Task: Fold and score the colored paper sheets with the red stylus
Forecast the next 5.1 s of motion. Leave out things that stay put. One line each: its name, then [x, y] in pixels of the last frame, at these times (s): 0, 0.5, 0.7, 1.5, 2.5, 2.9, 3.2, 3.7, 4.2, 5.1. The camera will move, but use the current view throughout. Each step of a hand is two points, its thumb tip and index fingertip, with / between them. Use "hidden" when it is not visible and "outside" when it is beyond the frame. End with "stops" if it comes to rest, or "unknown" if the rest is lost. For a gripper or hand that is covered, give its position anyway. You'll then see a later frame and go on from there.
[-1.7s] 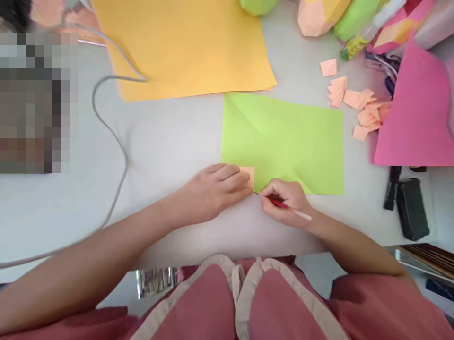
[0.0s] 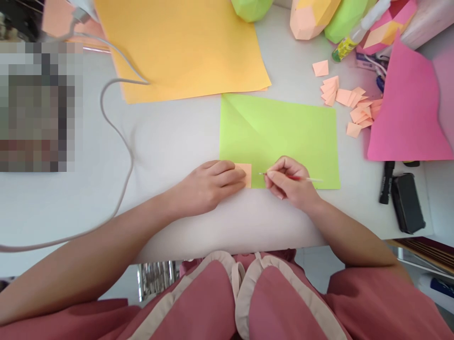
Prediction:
red stylus pen: [289, 177] [290, 169] [293, 168] [292, 188] [295, 182] stops
green paper sheet: [279, 144] [283, 144] [283, 145] [289, 153] stops
small peach paper square: [242, 175] [252, 174] [268, 175] [273, 181] stops
left hand: [231, 184]/[246, 185] [228, 183]/[258, 172] [245, 182]/[278, 161] [257, 179]/[267, 187] [257, 185]/[261, 193] stops
right hand: [267, 173]/[273, 177] [274, 164]/[268, 156] [279, 163]/[270, 157] [278, 186]/[271, 185] [280, 184]/[271, 180] stops

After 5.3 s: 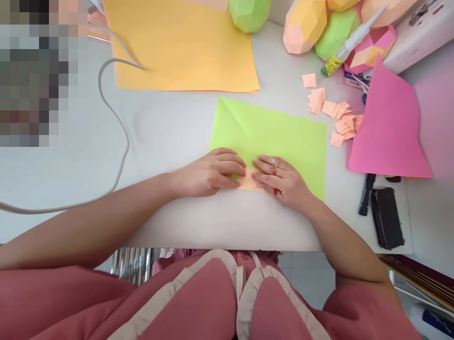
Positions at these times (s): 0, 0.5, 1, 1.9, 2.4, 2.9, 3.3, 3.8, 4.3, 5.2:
red stylus pen: [275, 180] [274, 180] [274, 179] [275, 181] [277, 179] [297, 193] [295, 204] stops
small peach paper square: [250, 179] [250, 179] [250, 179] [254, 181] [257, 181] stops
left hand: [235, 180]/[234, 191] [235, 179]/[235, 191] [235, 180]/[235, 190] [244, 181]/[247, 188] [247, 182]/[253, 189] [251, 185]/[258, 191] [251, 186]/[262, 190] [252, 188]/[262, 192] stops
right hand: [259, 182]/[251, 178] [259, 180]/[251, 178] [259, 180]/[252, 177] [258, 181]/[253, 179] [259, 182]/[255, 179] [295, 183]/[268, 187] [275, 196]/[279, 201] stops

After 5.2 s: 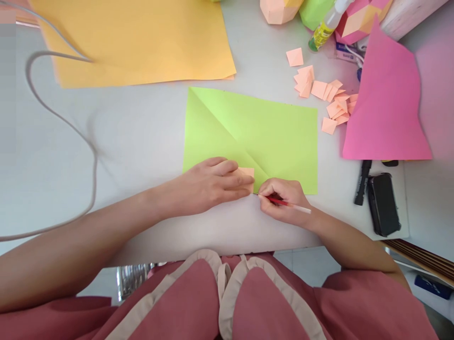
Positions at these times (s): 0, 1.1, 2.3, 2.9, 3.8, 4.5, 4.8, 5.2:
red stylus pen: [283, 203] [326, 145] [351, 152] [427, 178] [234, 57] [303, 116] [321, 218] [327, 241]
green paper sheet: [251, 144] [262, 144] [275, 137] [393, 121] [388, 124] stops
small peach paper square: [245, 178] [235, 176] [236, 170] [234, 165] [231, 154] [205, 133] [194, 124] [177, 111]
yellow paper sheet: [138, 36] [138, 36] [138, 36] [138, 36] [131, 15] [132, 36] [227, 164] [243, 221]
left hand: [235, 188]/[249, 194] [228, 176]/[224, 168] [223, 168]/[226, 160] [220, 164]/[228, 157] [214, 156]/[231, 158] [190, 121]/[188, 105] [181, 120]/[137, 68] [195, 193]/[212, 191]
right hand: [262, 199]/[266, 203] [304, 148]/[319, 127] [337, 145]/[340, 146] [417, 164]/[428, 170] [233, 78]/[219, 72] [281, 90]/[270, 96] [317, 201]/[298, 198] [315, 226]/[307, 219]

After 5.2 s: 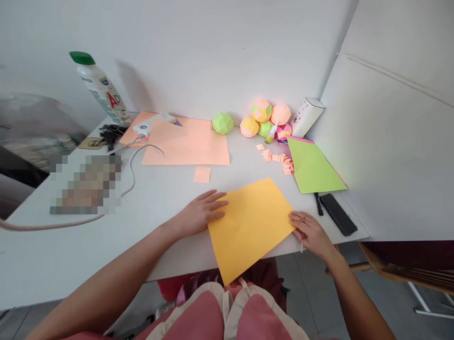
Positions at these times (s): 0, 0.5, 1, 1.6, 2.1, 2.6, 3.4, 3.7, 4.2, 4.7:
red stylus pen: [303, 234] [265, 239] [264, 191] [260, 198] stops
yellow paper sheet: [248, 225] [253, 212] [248, 201] [248, 200] [242, 195] [240, 190] [231, 187] stops
right hand: [294, 228]/[287, 224] [250, 248]/[247, 232] [250, 190]/[256, 193] [258, 200]/[252, 196] [261, 201]/[250, 197] [263, 201]/[251, 194] stops

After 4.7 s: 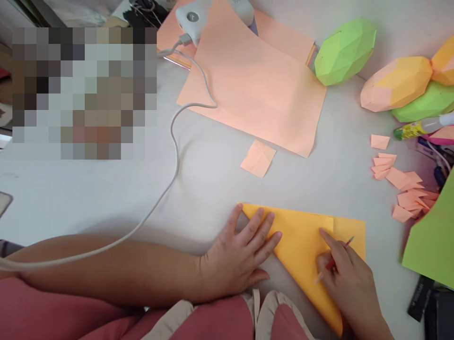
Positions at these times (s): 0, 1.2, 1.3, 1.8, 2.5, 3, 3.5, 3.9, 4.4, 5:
right hand: [333, 254]/[321, 233] [331, 253]/[320, 231] [332, 254]/[320, 231] [333, 255]/[322, 233] [331, 252]/[322, 232] [334, 255]/[321, 232] [332, 253]/[321, 232] [332, 254]/[324, 229] [333, 255]/[329, 225] [334, 254]/[330, 224]

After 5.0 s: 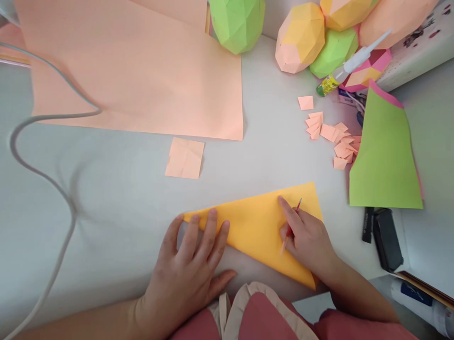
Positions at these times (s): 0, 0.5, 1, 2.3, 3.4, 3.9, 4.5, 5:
red stylus pen: [291, 227] [291, 226] [291, 225] [291, 218] [284, 234] [280, 240] stops
right hand: [293, 221]/[280, 196] [293, 220]/[280, 197] [286, 214]/[279, 198] [293, 212]/[274, 207] [272, 223]/[260, 216] [270, 226]/[259, 215] [270, 225]/[259, 214] [273, 223]/[261, 213]

